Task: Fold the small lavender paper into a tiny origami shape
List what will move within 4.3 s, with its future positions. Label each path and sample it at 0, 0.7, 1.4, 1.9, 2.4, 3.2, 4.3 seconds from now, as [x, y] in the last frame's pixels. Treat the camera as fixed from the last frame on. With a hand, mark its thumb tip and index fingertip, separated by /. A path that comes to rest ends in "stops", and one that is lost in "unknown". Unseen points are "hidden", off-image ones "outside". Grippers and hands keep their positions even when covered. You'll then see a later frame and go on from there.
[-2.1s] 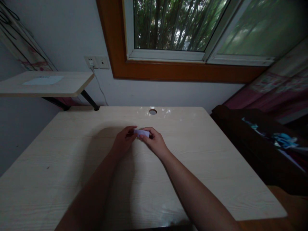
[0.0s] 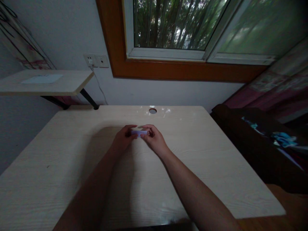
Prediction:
right hand: [142, 135]/[143, 128] [142, 136]/[142, 128] [143, 135]/[143, 127] [144, 133]/[145, 126] [143, 134]/[144, 128] [141, 136]/[141, 129] [140, 137]/[139, 134]

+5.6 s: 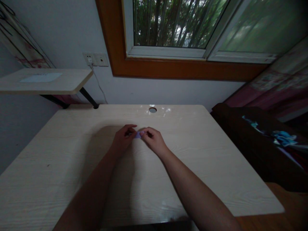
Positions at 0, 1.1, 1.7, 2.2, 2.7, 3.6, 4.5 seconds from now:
left hand: [135, 133]/[136, 127] [131, 127]/[132, 127] [135, 133]/[136, 129] [139, 136]/[139, 133] [137, 134]/[137, 128] [137, 134]/[136, 126] [137, 135]/[135, 125]
right hand: [141, 134]/[140, 134] [146, 129]/[146, 131] [146, 129]/[146, 126] [145, 130]/[144, 128] [143, 133]/[141, 134] [142, 134]/[141, 136] [143, 133]/[143, 136]

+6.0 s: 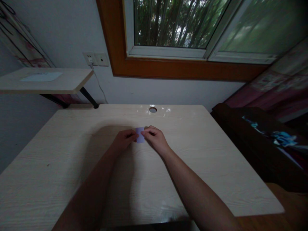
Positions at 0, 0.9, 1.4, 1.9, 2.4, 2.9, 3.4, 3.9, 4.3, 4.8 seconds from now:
left hand: [138, 136]/[137, 139] [139, 137]/[137, 143] [140, 136]/[137, 141] [136, 131]/[135, 133] [138, 133]/[135, 128] [139, 135]/[138, 136] [135, 131]/[136, 133] [137, 134]/[137, 136] stops

